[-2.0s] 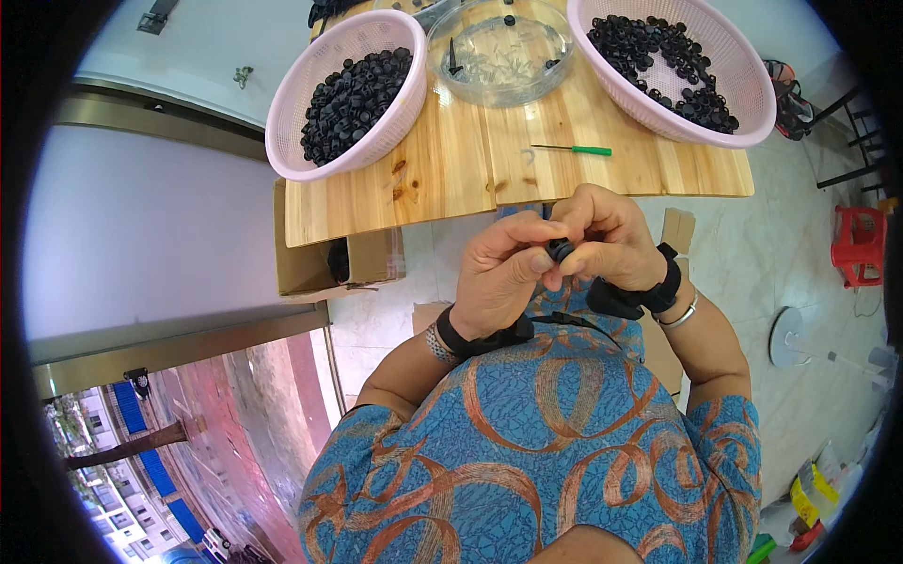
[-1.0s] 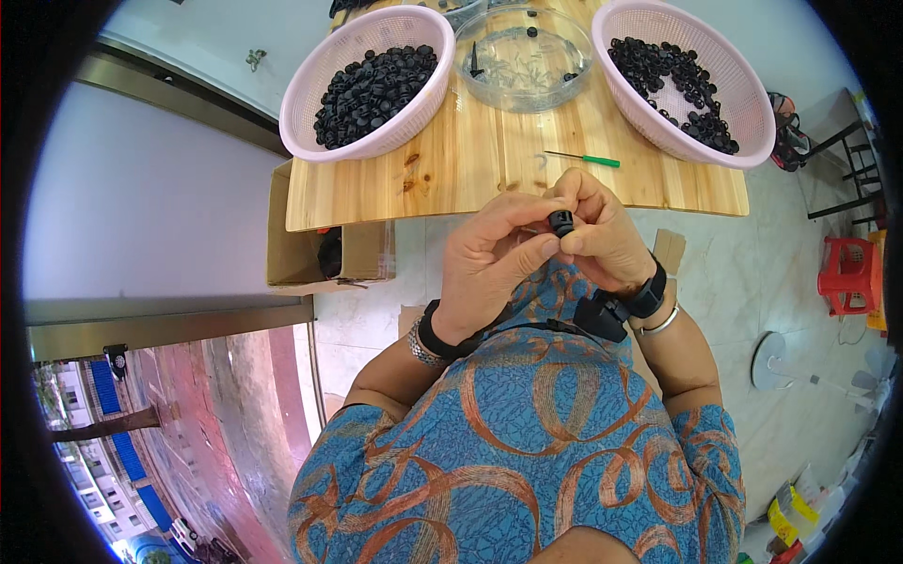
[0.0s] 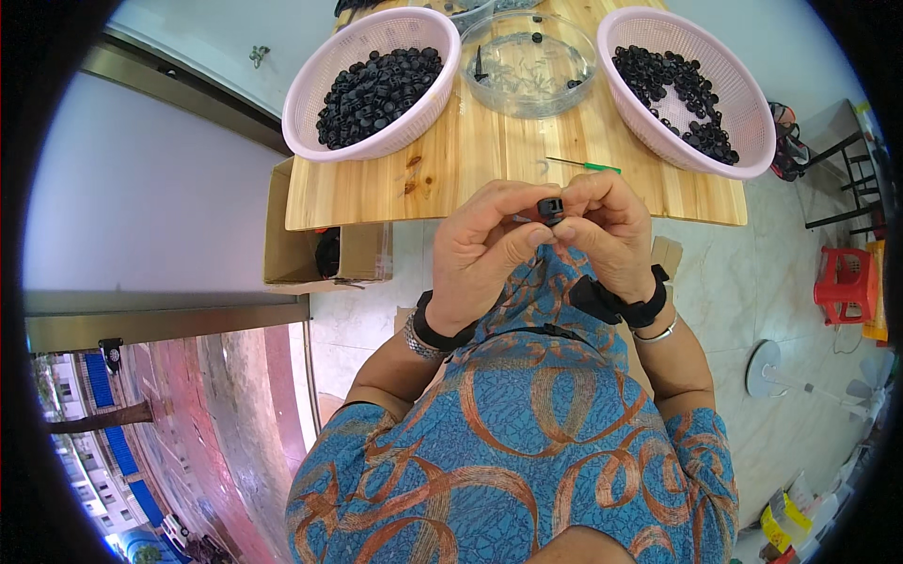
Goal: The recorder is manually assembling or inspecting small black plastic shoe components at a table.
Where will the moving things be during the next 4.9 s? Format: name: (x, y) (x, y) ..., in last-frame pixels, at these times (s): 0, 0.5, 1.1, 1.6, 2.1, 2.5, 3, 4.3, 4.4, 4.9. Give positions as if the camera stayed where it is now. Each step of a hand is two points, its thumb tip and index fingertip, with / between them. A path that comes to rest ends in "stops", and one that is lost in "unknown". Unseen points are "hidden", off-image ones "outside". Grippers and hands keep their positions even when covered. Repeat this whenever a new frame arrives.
black plastic round housing cap: (547, 210) (551, 201) (546, 196) (550, 197) (550, 215) (555, 205) (569, 216) (559, 205) stops
black plastic insert with metal spring: (556, 210) (560, 201) (553, 197) (560, 198) (574, 213) (583, 213) (614, 215) (587, 215) (585, 219) (590, 205)
left hand: (547, 235)/(552, 194) (538, 215)/(553, 186) (528, 200)/(537, 179) (538, 211)/(543, 182) (538, 224)/(547, 200) (543, 216)/(552, 191) (564, 233)/(567, 199) (553, 223)/(556, 190) stops
right hand: (562, 226)/(566, 198) (554, 219)/(575, 201) (566, 205)/(563, 187) (564, 220)/(567, 187) (579, 232)/(581, 207) (591, 230)/(592, 201) (617, 232)/(615, 198) (589, 237)/(591, 200) (587, 239)/(590, 205) (592, 223)/(595, 192)

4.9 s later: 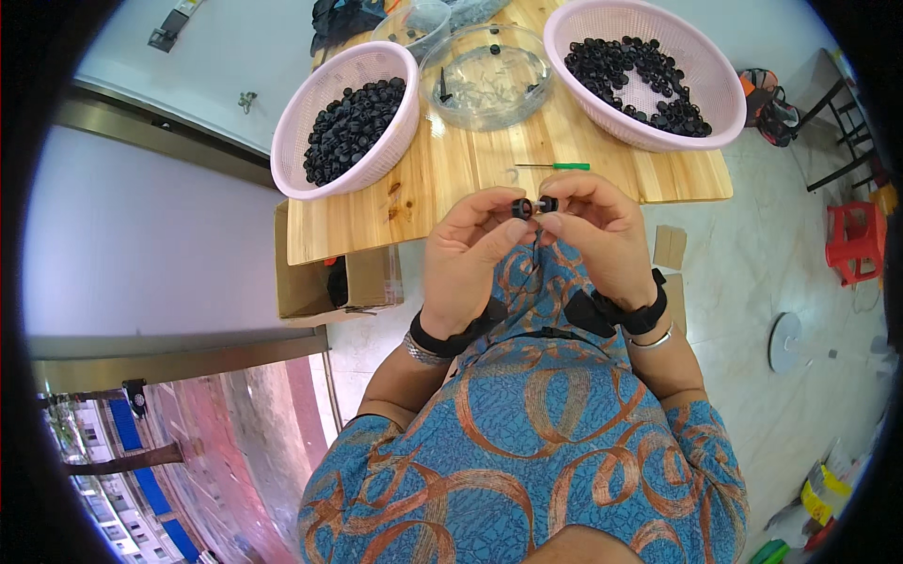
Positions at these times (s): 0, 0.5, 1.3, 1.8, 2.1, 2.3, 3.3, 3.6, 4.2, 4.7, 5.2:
black plastic round housing cap: (522, 209) (547, 211) (503, 204) (515, 211) (517, 213) (521, 215) (527, 255) (526, 265) (521, 267) (507, 238) (502, 243)
black plastic insert with metal spring: (546, 204) (567, 209) (530, 210) (536, 217) (537, 218) (539, 220) (535, 260) (534, 269) (529, 267) (514, 239) hidden
left hand: (512, 224)/(512, 194) (540, 230)/(539, 197) (495, 220)/(500, 189) (513, 229)/(513, 195) (513, 230)/(513, 195) (517, 232)/(519, 201) (517, 267)/(528, 243) (516, 278)/(526, 250) (509, 271)/(519, 250) (493, 246)/(505, 219) (484, 251)/(500, 226)
right hand: (551, 222)/(548, 191) (572, 223)/(564, 193) (538, 226)/(545, 200) (546, 229)/(550, 209) (549, 231)/(554, 211) (551, 232)/(558, 214) (536, 271)/(553, 243) (538, 285)/(546, 258) (534, 281)/(544, 253) (523, 247)/(513, 232) (519, 244)/(509, 244)

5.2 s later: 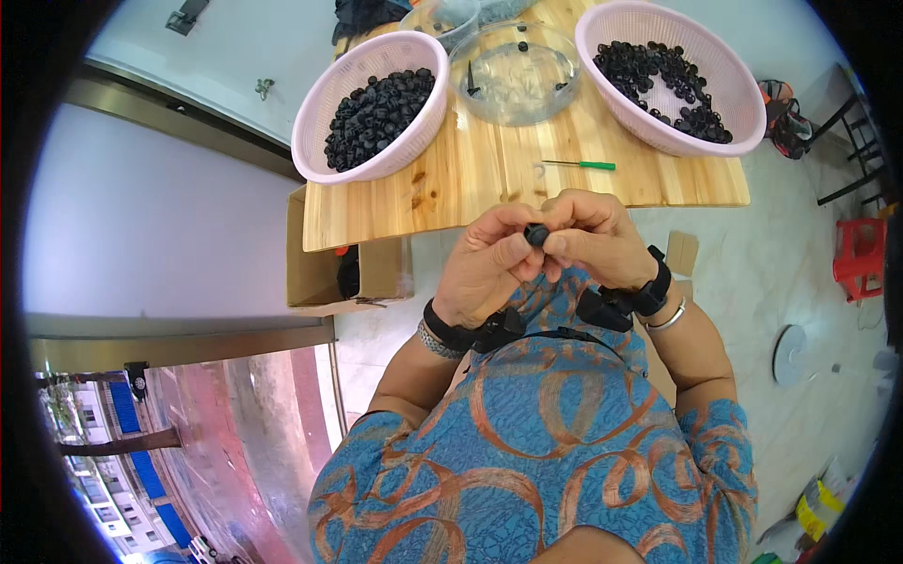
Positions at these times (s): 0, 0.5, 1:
black plastic round housing cap: (535, 234) (545, 219) (516, 191)
left hand: (518, 241)/(534, 217) (523, 227)/(537, 201) (512, 211)/(519, 181)
right hand: (552, 236)/(542, 236) (550, 211)/(547, 218) (536, 174)/(530, 207)

